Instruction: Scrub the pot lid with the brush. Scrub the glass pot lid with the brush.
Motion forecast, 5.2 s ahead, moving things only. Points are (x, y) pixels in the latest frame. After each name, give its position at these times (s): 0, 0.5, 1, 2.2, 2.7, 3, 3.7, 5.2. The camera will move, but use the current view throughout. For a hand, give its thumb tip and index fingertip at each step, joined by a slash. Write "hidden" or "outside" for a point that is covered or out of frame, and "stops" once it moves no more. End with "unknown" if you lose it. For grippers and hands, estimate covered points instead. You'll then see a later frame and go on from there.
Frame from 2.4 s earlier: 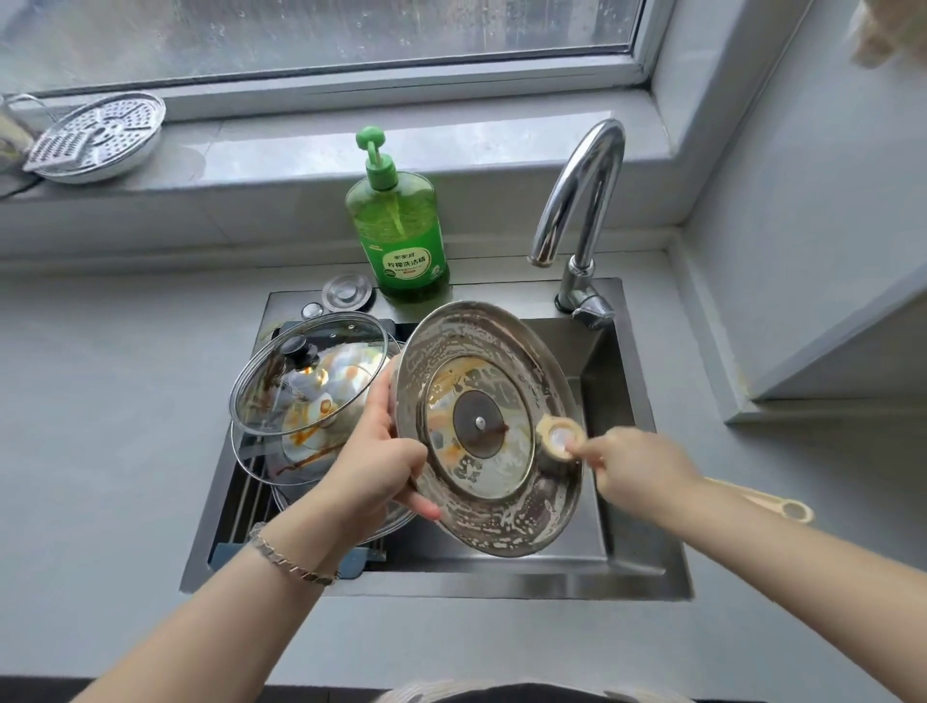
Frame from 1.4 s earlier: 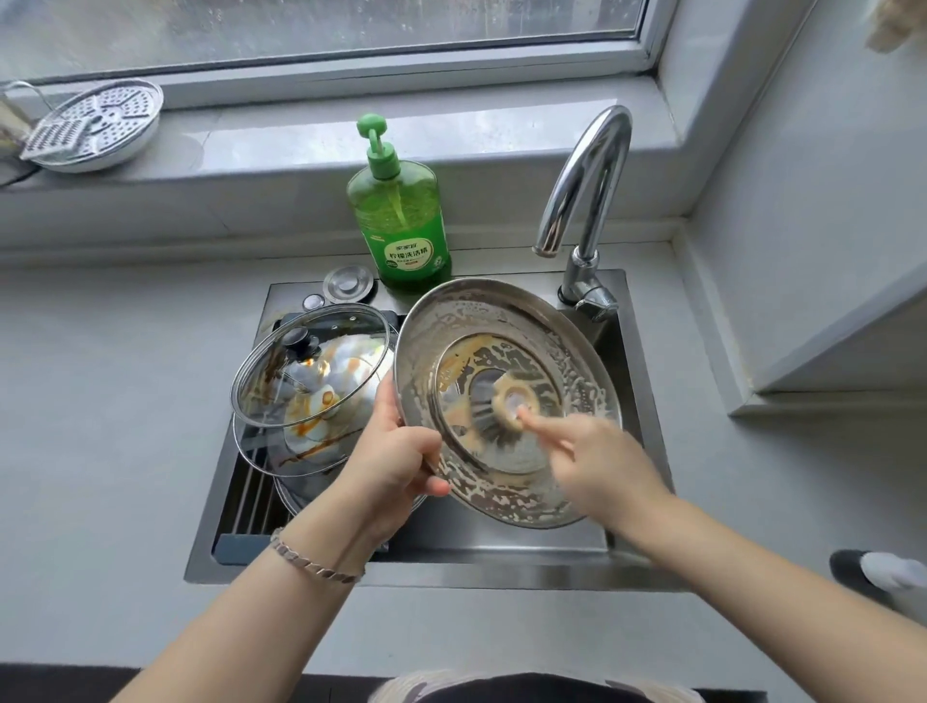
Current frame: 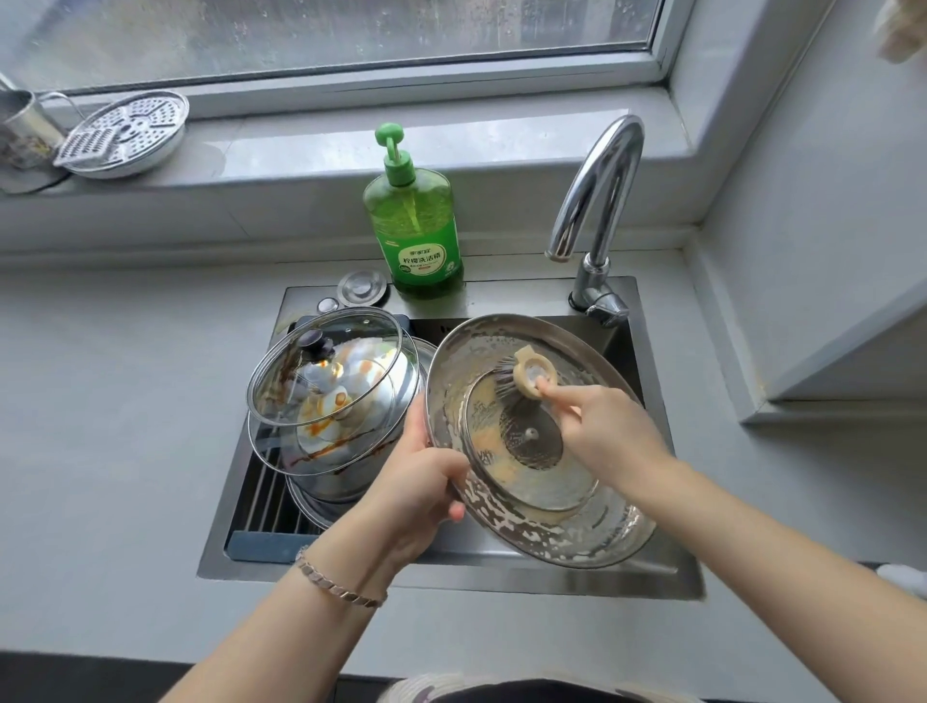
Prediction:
steel pot lid with glass centre: (536, 438) (526, 444) (500, 422) (532, 474) (542, 442) (541, 428) (514, 456) (514, 456)
cream long-handled dish brush: (559, 391) (568, 391) (582, 469) (669, 443) (661, 428) (644, 403) (504, 332) (443, 271)
left hand: (462, 486)/(468, 384) (462, 487)/(465, 378) (439, 468)/(427, 360) (499, 451)/(500, 401) (509, 453)/(502, 432) (501, 432)/(499, 443) (378, 217)/(403, 192) (348, 122)/(346, 116)
right hand: (554, 397)/(527, 376) (563, 395)/(537, 381) (578, 472)/(551, 457) (662, 453)/(645, 427) (655, 432)/(640, 410) (637, 404)/(624, 385) (491, 332)/(484, 316) (430, 258)/(421, 252)

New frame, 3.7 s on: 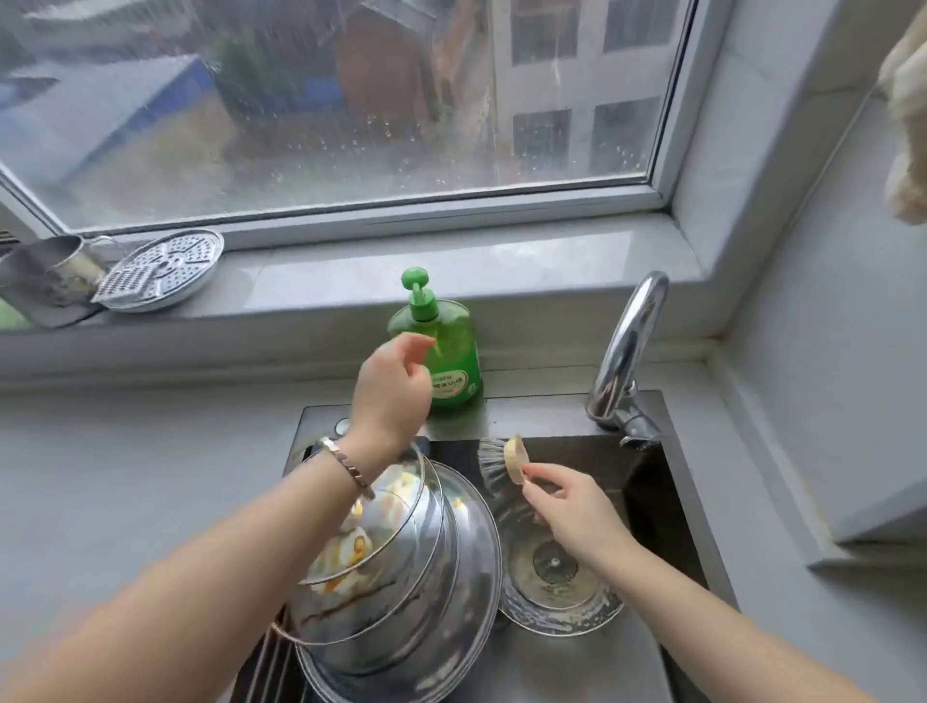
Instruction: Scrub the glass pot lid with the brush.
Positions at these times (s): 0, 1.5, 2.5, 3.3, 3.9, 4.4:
glass pot lid with black knob: (359, 515) (359, 515) (335, 493) (510, 537) (549, 564) (549, 561)
cream long-handled dish brush: (539, 478) (472, 412) (564, 551) (619, 602) (667, 613) (659, 618)
left hand: (408, 368)/(432, 341) (379, 273)/(375, 265) (334, 528)/(287, 521) (434, 501)/(447, 502) (459, 520)/(516, 536) (450, 520)/(510, 538)
right hand: (525, 481)/(516, 458) (458, 400)/(448, 391) (547, 544)/(530, 525) (604, 617)/(576, 575) (656, 608)/(622, 567) (651, 617)/(612, 584)

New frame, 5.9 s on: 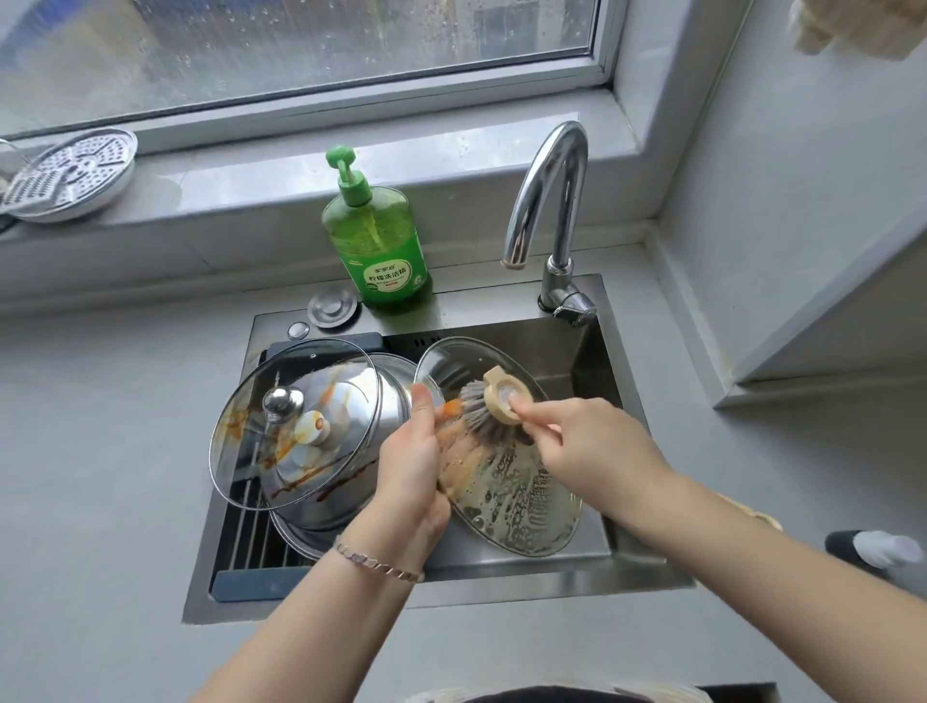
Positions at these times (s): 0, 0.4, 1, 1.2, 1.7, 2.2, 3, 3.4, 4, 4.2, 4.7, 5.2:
glass pot lid with black knob: (497, 445) (516, 464) (517, 456) (512, 462) (508, 459) (501, 441) (506, 424) (504, 448) (470, 397) (454, 383) (455, 392) (480, 363)
cream long-handled dish brush: (530, 412) (519, 410) (511, 411) (513, 405) (581, 356) (556, 387) (577, 393) (538, 413) (559, 379) (555, 380) (553, 393) (540, 383)
left hand: (423, 379)/(469, 405) (499, 454)/(494, 432) (480, 487)/(501, 438) (480, 489)/(500, 438) (443, 504)/(478, 450) (421, 497)/(453, 442) (473, 500)/(488, 427) (420, 364)/(465, 412) (427, 382)/(451, 403) (436, 391)/(446, 396) (406, 358)/(436, 354) (411, 318)/(448, 333)
right hand: (526, 410)/(495, 387) (514, 415)/(480, 394) (517, 421)/(469, 394) (520, 414)/(479, 389) (570, 355)/(552, 337) (554, 400)/(531, 375) (521, 394)/(535, 378) (506, 441)/(505, 394) (548, 379)/(529, 357) (549, 386)/(529, 357) (543, 406)/(524, 367) (535, 404)/(518, 351)

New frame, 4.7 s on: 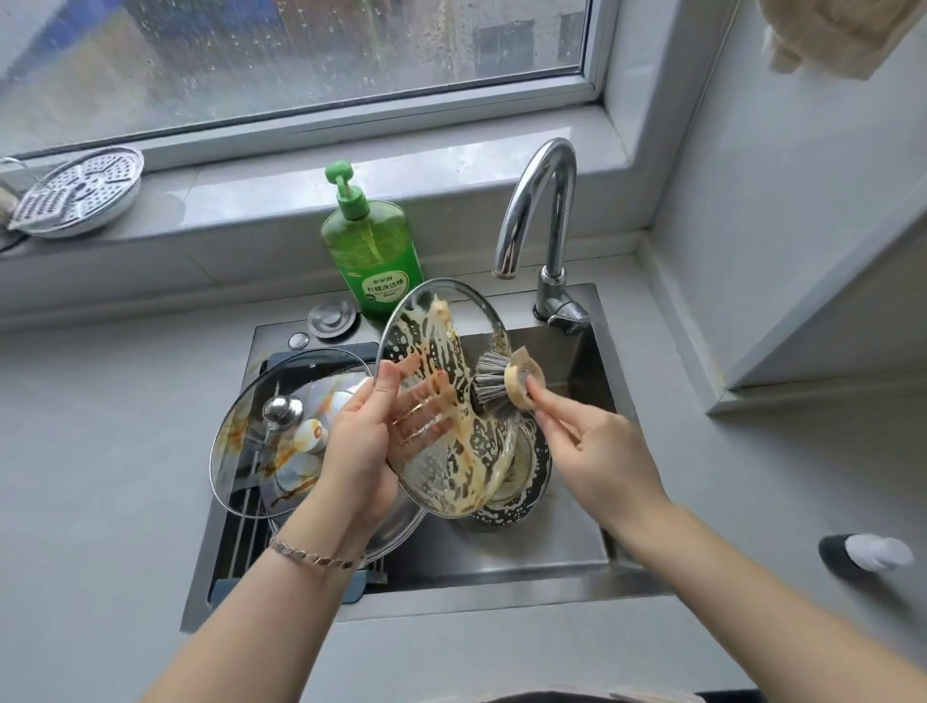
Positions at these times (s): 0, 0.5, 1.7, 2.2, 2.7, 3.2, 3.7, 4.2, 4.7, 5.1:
glass pot lid with black knob: (448, 399) (471, 370) (485, 416) (487, 434) (479, 448) (475, 455) (482, 445) (460, 408) (474, 420) (530, 444)
cream long-handled dish brush: (543, 399) (529, 389) (582, 363) (552, 393) (531, 371) (558, 360) (565, 378) (563, 409) (635, 437) (657, 447)
left hand: (399, 365)/(429, 362) (404, 327)/(441, 341) (408, 366)/(441, 390) (409, 384)/(446, 407) (453, 400)/(460, 414) (464, 433)/(453, 430) (424, 394)/(437, 411) (397, 374)/(409, 382) (467, 397)/(469, 400) (535, 507)/(541, 504)
right hand: (533, 412)/(515, 374) (525, 410)/(508, 358) (570, 369)/(556, 343) (548, 409)/(529, 379) (522, 388)/(502, 356) (547, 363)/(534, 337) (559, 389)/(549, 361) (556, 422)/(541, 394) (609, 416)/(601, 429) (616, 461)/(629, 449)

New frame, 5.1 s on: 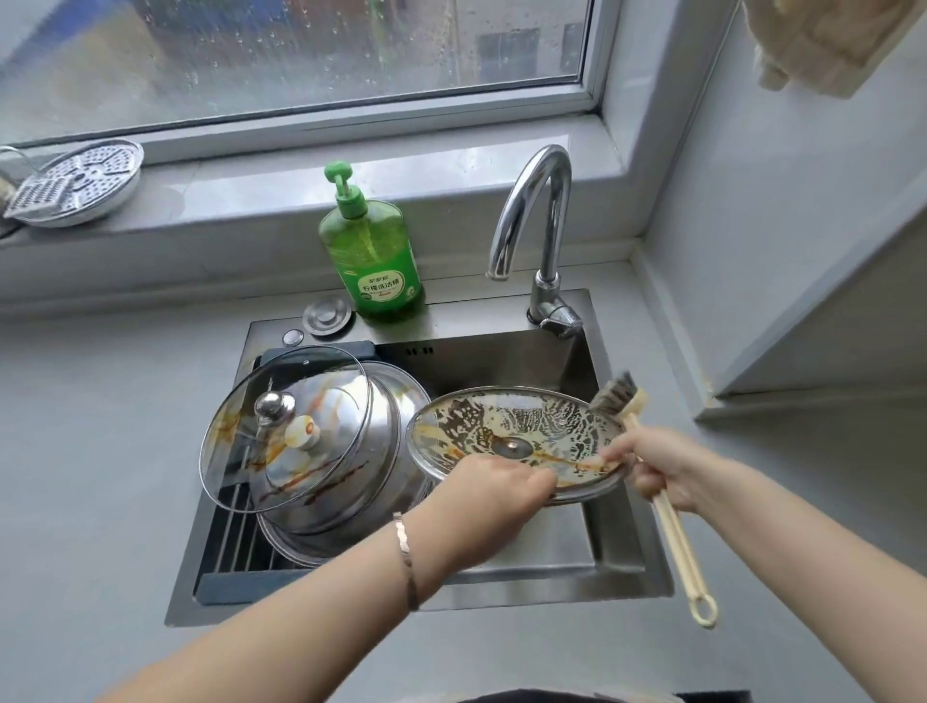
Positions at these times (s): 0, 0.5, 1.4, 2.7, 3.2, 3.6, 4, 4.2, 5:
glass pot lid with black knob: (519, 444) (509, 414) (497, 433) (518, 462) (480, 433) (484, 430) (459, 420) (459, 413) (507, 436)
cream long-handled dish brush: (643, 449) (645, 409) (526, 450) (531, 370) (563, 379) (541, 400) (550, 423) (532, 446) (472, 437)
left hand: (522, 506)/(528, 502) (432, 415)/(440, 407) (468, 479)/(448, 389) (462, 498)/(468, 411) (430, 478)/(442, 399) (449, 475)/(444, 399) (424, 466)/(419, 385) (421, 463)/(415, 377) (439, 491)/(466, 414)
right hand: (602, 463)/(616, 451) (602, 420)/(612, 416) (531, 473)/(503, 447) (533, 384)/(506, 361) (567, 385)/(543, 367) (541, 413)/(518, 391) (554, 431)/(529, 413) (541, 461)/(510, 439) (485, 459)/(442, 428)

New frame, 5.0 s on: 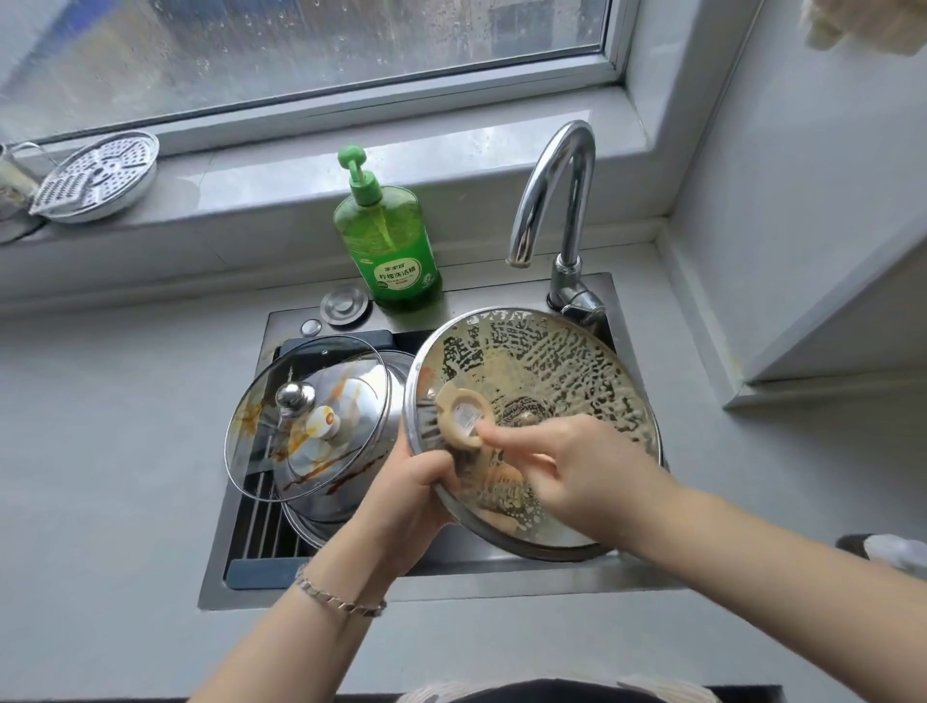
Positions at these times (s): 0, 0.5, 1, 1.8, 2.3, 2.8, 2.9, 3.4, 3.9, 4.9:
glass pot lid with black knob: (532, 432) (483, 401) (493, 408) (463, 413) (519, 455) (547, 439) (542, 440) (531, 446) (523, 443) (523, 443)
cream long-handled dish brush: (494, 431) (528, 478) (506, 462) (584, 460) (626, 417) (622, 392) (621, 388) (598, 376) (518, 331) (395, 272)
left hand: (462, 486)/(487, 406) (435, 472)/(447, 383) (431, 470)/(444, 382) (407, 463)/(405, 372) (484, 439)/(491, 389) (504, 421)/(513, 391) (503, 421)/(504, 390) (490, 424)/(460, 406) (415, 244)/(407, 212) (362, 142)/(375, 174)
right hand: (508, 453)/(463, 421) (549, 492)/(493, 470) (525, 476)/(475, 455) (590, 466)/(551, 456) (626, 425)/(608, 413) (615, 394)/(605, 382) (616, 390)/(604, 379) (591, 376)/(582, 365) (507, 324)/(500, 308) (381, 246)/(367, 250)

